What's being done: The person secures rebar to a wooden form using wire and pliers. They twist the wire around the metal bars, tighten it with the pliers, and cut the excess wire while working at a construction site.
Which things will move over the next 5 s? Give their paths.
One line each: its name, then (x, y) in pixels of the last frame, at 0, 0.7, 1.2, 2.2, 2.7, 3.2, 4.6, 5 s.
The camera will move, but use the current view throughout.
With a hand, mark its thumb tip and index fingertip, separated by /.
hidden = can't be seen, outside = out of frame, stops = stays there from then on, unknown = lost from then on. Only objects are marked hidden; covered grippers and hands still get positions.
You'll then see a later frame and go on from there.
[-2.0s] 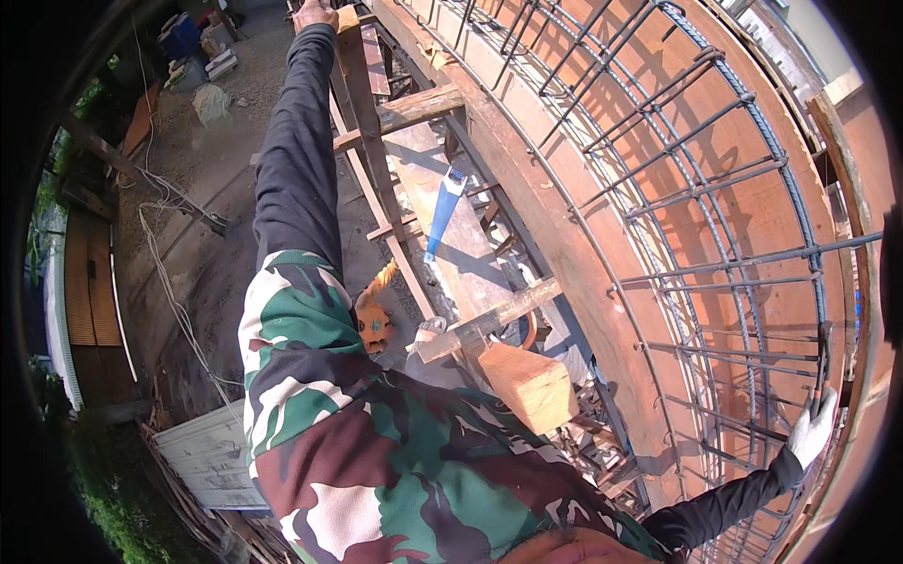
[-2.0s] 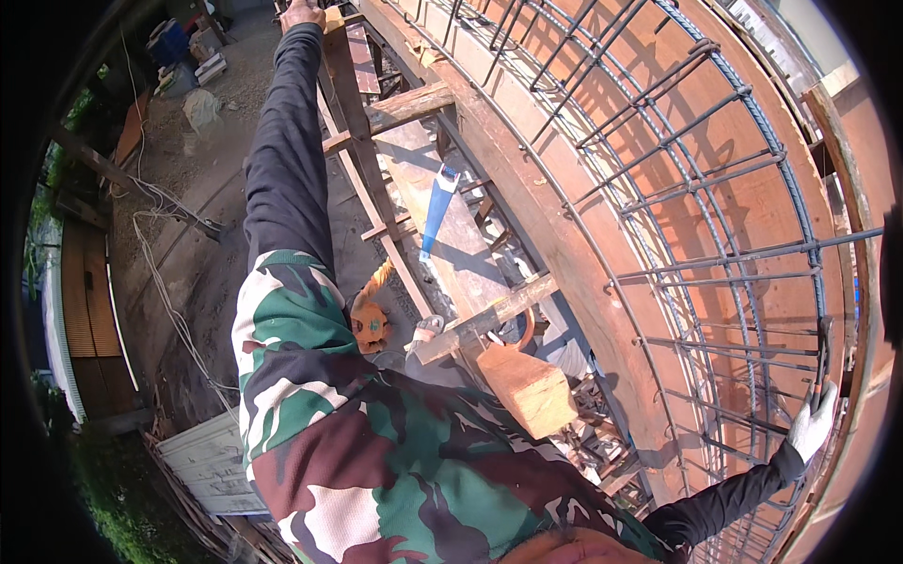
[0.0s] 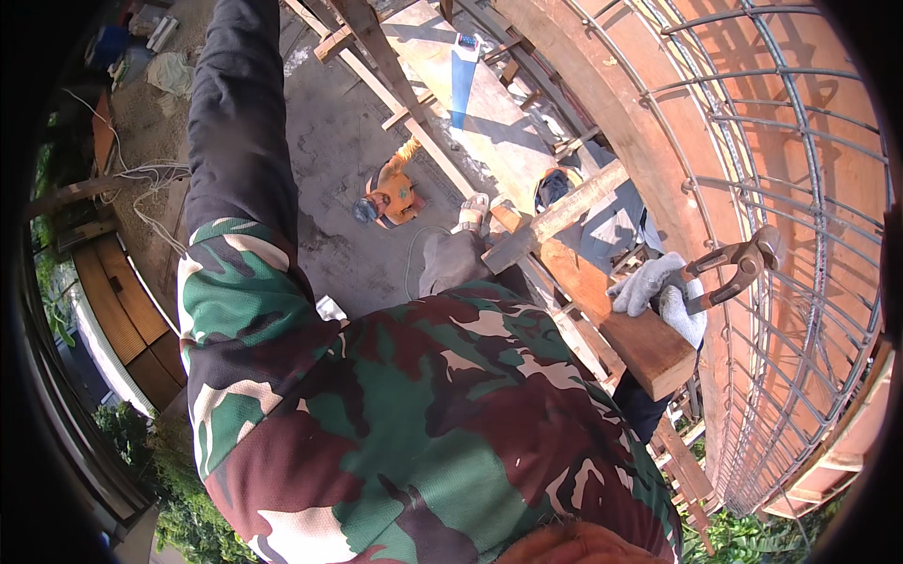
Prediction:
metal pincer pliers: (734, 268) (729, 294) (749, 331) (744, 332) (742, 329) (759, 420) outside outside
right hand: (674, 291)/(653, 285) (672, 303)/(654, 296) (691, 306)/(673, 288) (690, 303)/(682, 294) (692, 295)/(682, 289) (708, 315)/(704, 292) outside outside

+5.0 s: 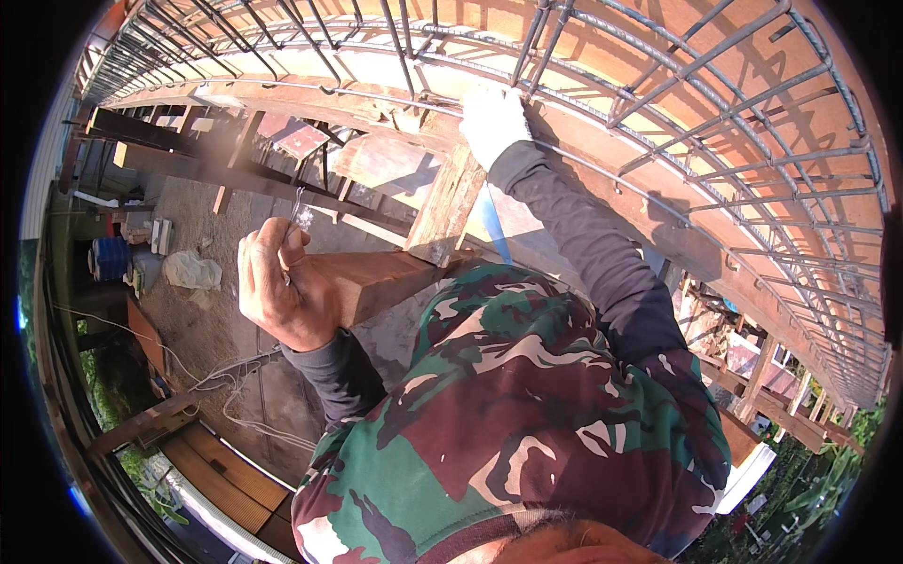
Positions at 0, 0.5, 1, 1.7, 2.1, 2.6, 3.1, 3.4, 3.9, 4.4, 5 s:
metal pincer pliers: (440, 103) (504, 122) stops
thin tie wire: (298, 204) (294, 216) (271, 298) (646, 315) (686, 266) (664, 279) (664, 280) (697, 279) (739, 271) stops
right hand: (468, 117)/(475, 104) (323, 370)/(289, 284) (552, 304)/(560, 280) (652, 344)/(673, 327) (678, 280)/(680, 269) (657, 303)/(662, 300) (670, 304)/(676, 307) (702, 312)/(703, 312) (744, 302)/(745, 306) stops

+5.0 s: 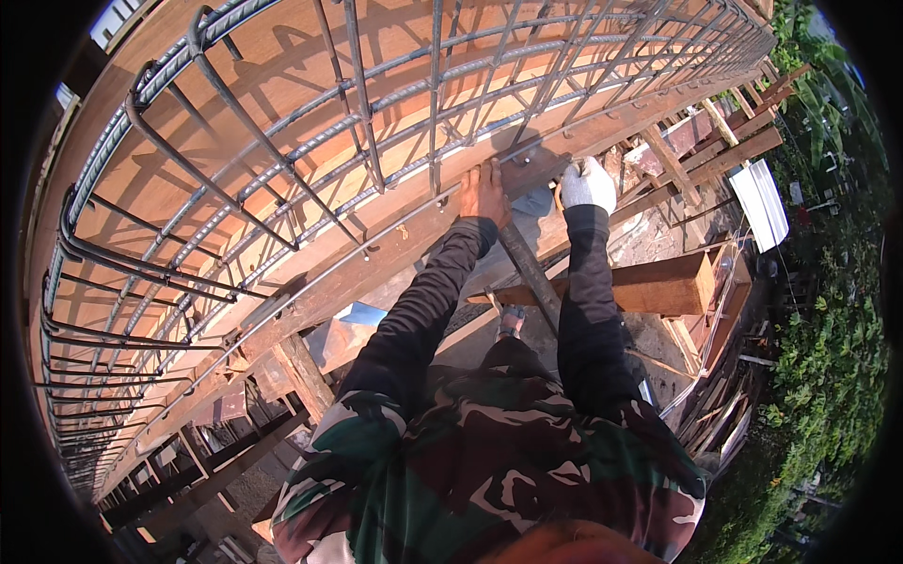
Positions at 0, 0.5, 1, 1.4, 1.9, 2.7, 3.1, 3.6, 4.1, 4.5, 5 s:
thin tie wire: (536, 158) (523, 151) (523, 144) (519, 147) (513, 150) (507, 148) (502, 156) (495, 165) (504, 164) (493, 162) (520, 147)
left hand: (502, 197)/(492, 158) (496, 200)/(490, 161) (504, 214)/(497, 182) (509, 196)/(505, 170) (506, 188)/(504, 159) (510, 180)/(502, 149) (516, 171)/(498, 148) (514, 213)/(508, 189) (507, 175)/(499, 169) (492, 164)/(492, 164) (515, 169)/(512, 169)
right hand: (575, 164)/(577, 167) (557, 160)/(561, 161) (548, 132)/(551, 132) (533, 136)/(532, 133) (524, 143)/(522, 135) (514, 147)/(513, 150) (505, 146)/(510, 146) (498, 154)/(506, 159) (502, 156)/(507, 160) (500, 153)/(500, 156) (520, 145)/(530, 142)

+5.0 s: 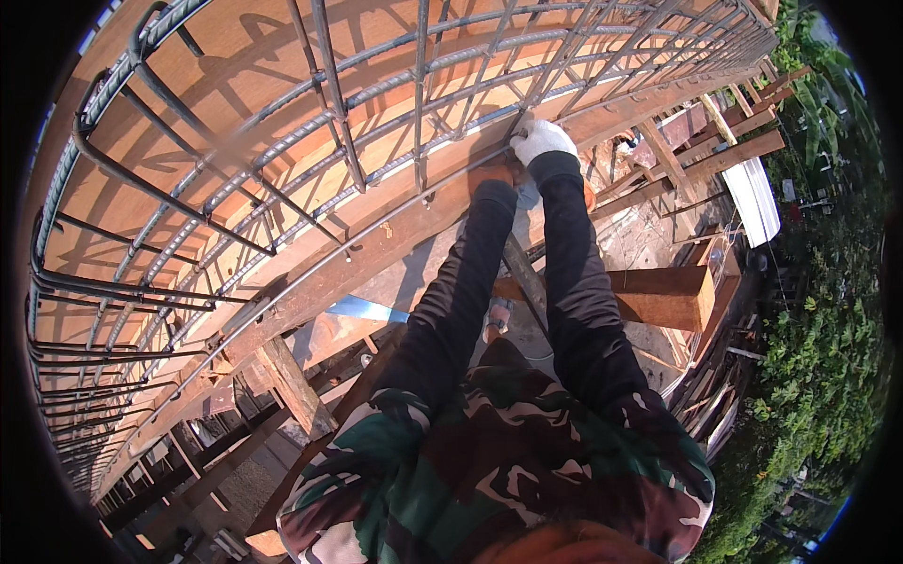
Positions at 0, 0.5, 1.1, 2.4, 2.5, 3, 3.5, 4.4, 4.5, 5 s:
metal pincer pliers: (254, 306) (254, 306) (254, 306) (254, 306) (238, 316) (226, 323) (340, 327) (521, 220) (536, 215) (586, 206)
thin tie wire: (514, 141) (503, 161) (501, 165) hidden hidden hidden hidden hidden hidden hidden
left hand: (507, 163)/(504, 163) (502, 164)/(503, 163) (503, 157)/(507, 160) (502, 252)/(496, 252) (467, 281)/(461, 279) (267, 352)/(264, 337) (344, 322)/(306, 327) (508, 233)/(509, 219) (506, 225)/(507, 214) (526, 213)/(508, 207)
right hand: (514, 139)/(525, 136) (507, 177)/(510, 172) (510, 183)/(512, 181) (273, 307)/(256, 288) (263, 311)/(249, 295) (263, 316)/(251, 301) (412, 340)/(416, 318) (523, 269)/(528, 265) (532, 261)/(534, 260) (560, 244)/(566, 218)

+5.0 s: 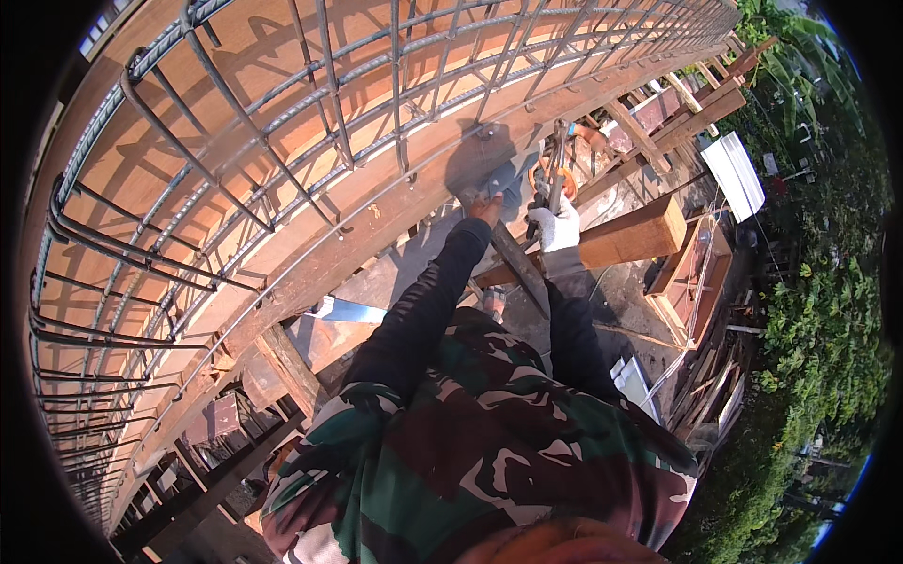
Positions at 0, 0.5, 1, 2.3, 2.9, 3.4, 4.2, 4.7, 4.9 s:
metal pincer pliers: (556, 172) (489, 176) (484, 174) (478, 179) (465, 170) (478, 171) (467, 171) (471, 169) (482, 167)
left hand: (503, 191)/(485, 189) (477, 194)/(482, 199) (476, 195)/(475, 202) (496, 155)/(492, 170) (483, 163)/(480, 175) (489, 164)/(477, 174) (473, 191)/(451, 173) (450, 177)/(422, 187) (486, 155)/(493, 178)
right hand: (535, 209)/(538, 185) (493, 215)/(494, 207) (487, 211)/(501, 199) (481, 215)/(474, 219) (476, 205)/(469, 208) (473, 213)/(468, 213) (428, 213)/(421, 210) (451, 195)/(440, 196) (486, 196)/(476, 199)

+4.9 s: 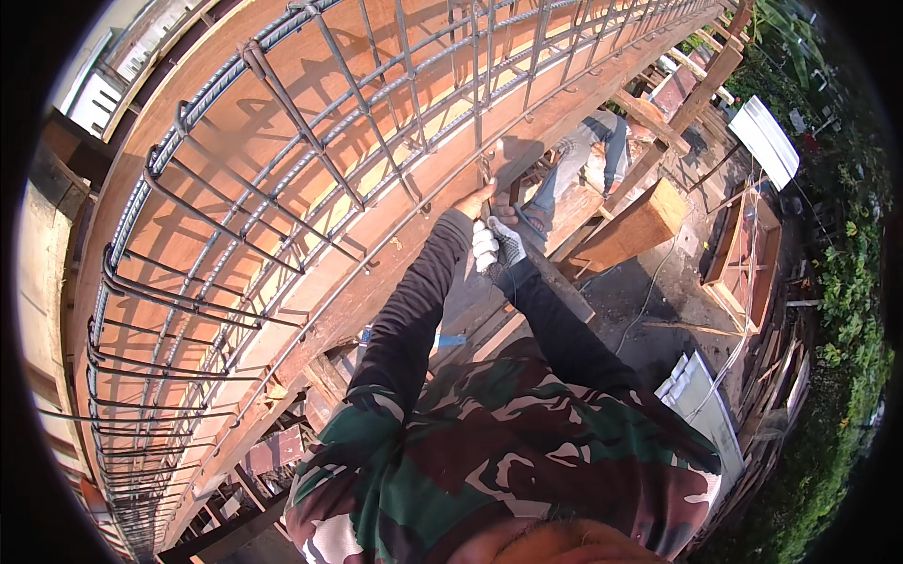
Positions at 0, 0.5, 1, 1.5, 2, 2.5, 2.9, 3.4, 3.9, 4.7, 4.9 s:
left hand: (490, 177)/(503, 198) (506, 198)/(482, 210) (500, 193)/(499, 205) (499, 188)/(506, 200) (500, 195)/(484, 202) (494, 180)/(500, 194) (495, 190)/(484, 197) (487, 187)/(490, 196) (495, 194)/(481, 193) (485, 199)/(468, 193) (476, 201)/(470, 199)
right hand: (494, 218)/(483, 223) (480, 237)/(482, 237) (493, 237)/(488, 240) (495, 225)/(483, 228) (490, 236)/(495, 231) (497, 230)/(492, 235) (486, 237)/(488, 243) (504, 214)/(488, 225) (493, 223)/(483, 226) (485, 222)/(479, 231) (480, 228)/(472, 233)

